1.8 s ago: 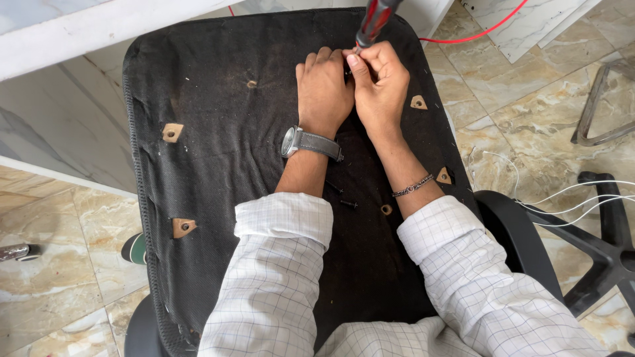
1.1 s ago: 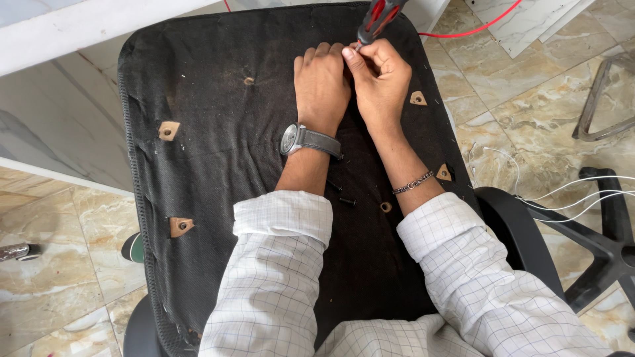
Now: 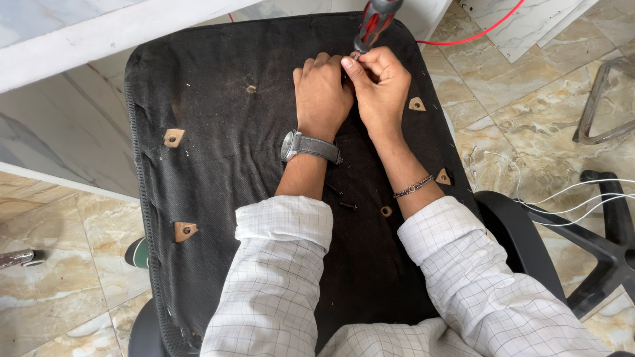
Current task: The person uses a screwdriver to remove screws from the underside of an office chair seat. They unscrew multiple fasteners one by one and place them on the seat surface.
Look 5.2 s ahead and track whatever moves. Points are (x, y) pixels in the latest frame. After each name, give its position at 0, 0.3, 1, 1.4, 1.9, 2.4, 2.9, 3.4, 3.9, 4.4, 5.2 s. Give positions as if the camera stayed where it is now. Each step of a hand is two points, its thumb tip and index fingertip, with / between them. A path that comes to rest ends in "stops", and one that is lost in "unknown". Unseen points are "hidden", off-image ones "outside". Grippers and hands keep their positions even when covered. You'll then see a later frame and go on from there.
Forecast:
red and grey screwdriver: (368, 34) (365, 37) (369, 33) (363, 34) (367, 35) (382, 34) (380, 36) (377, 33) (375, 32) (376, 35) (366, 36)

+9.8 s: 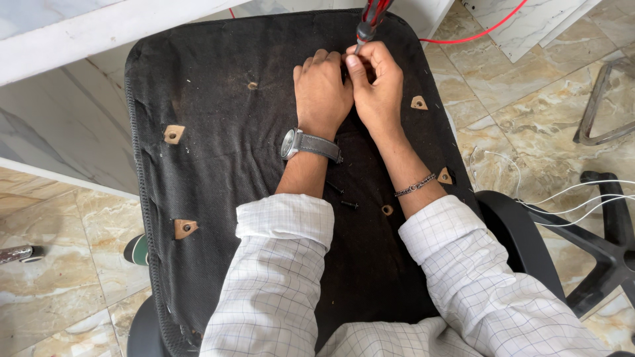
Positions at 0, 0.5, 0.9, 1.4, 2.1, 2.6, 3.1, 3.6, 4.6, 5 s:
red and grey screwdriver: (367, 27) (372, 26) (375, 29) (368, 30) (380, 25) (362, 34) (379, 31) (388, 29) (393, 31) (384, 23)
right hand: (349, 57)/(349, 56) (352, 54)/(348, 54) (354, 55)/(352, 55) (354, 56)/(349, 58) (356, 53)/(349, 51) (345, 60)/(345, 63) (352, 52)/(360, 63) (357, 50)/(361, 55) (362, 47)/(364, 44) (355, 44)/(355, 51)

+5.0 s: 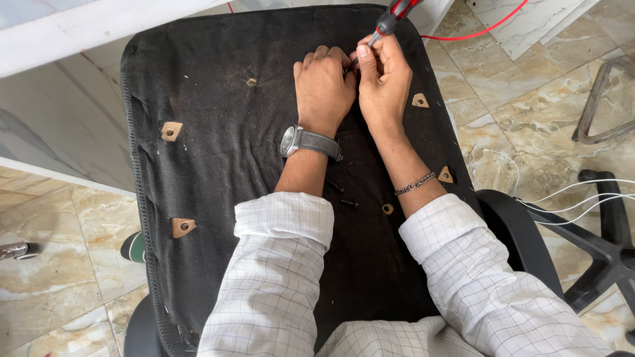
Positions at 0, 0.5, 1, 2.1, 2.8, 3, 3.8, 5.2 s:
red and grey screwdriver: (388, 22) (377, 20) (366, 21) (374, 26) (379, 32) (376, 26) (351, 34) (369, 32)
right hand: (359, 42)/(358, 49) (354, 47)/(357, 42) (349, 54)/(353, 25) (354, 50)/(355, 50) (352, 51)/(357, 54) (351, 47)/(350, 47) (342, 55)/(345, 54) (350, 53)/(352, 58)

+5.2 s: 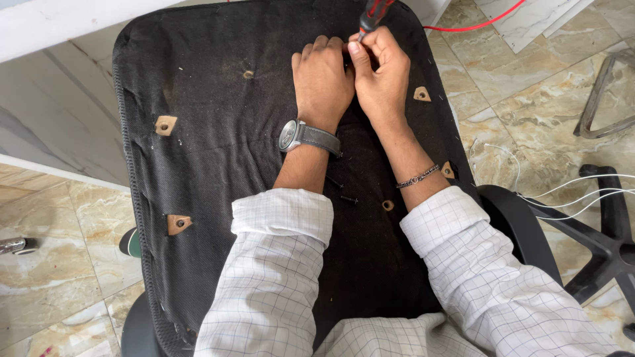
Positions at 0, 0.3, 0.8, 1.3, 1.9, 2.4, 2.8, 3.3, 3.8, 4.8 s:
red and grey screwdriver: (370, 20) (367, 23) (366, 23) (363, 20) (382, 21) (393, 21) (397, 21) (399, 21) (400, 18) (405, 23)
right hand: (350, 42)/(353, 47) (350, 43)/(359, 49) (348, 41)/(361, 49) (350, 42)/(357, 43) (357, 38)/(357, 39) (365, 35)/(366, 35) (368, 33)/(368, 36) (370, 33)/(371, 36) (372, 31)/(373, 37) (376, 31)/(376, 36)

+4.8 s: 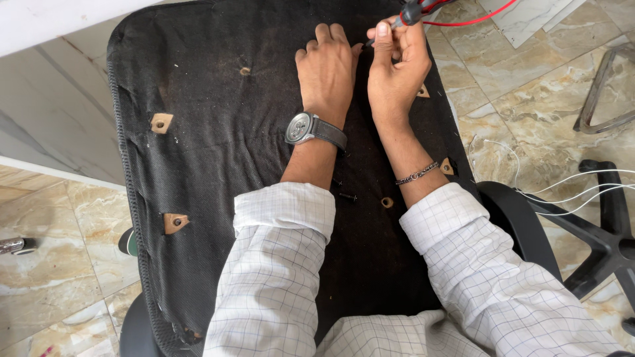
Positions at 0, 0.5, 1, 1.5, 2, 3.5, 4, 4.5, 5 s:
red and grey screwdriver: (410, 14) (409, 12) (394, 10) (381, 15) (377, 20) (380, 16) (383, 16) (378, 18) (386, 19)
left hand: (358, 46)/(332, 47) (349, 63)/(351, 53) (352, 62)/(351, 53) (359, 57)/(350, 55) (350, 58)/(347, 55) (357, 54)/(348, 57) (355, 58)/(348, 55) (352, 60)/(344, 55) (348, 61)/(345, 56)
right hand: (380, 23)/(380, 28) (379, 24)/(379, 27) (367, 26)/(369, 37) (358, 31)/(370, 39) (355, 39)/(365, 36) (361, 36)/(359, 37) (364, 33)/(361, 35) (361, 35)/(360, 36) (358, 33)/(364, 39)

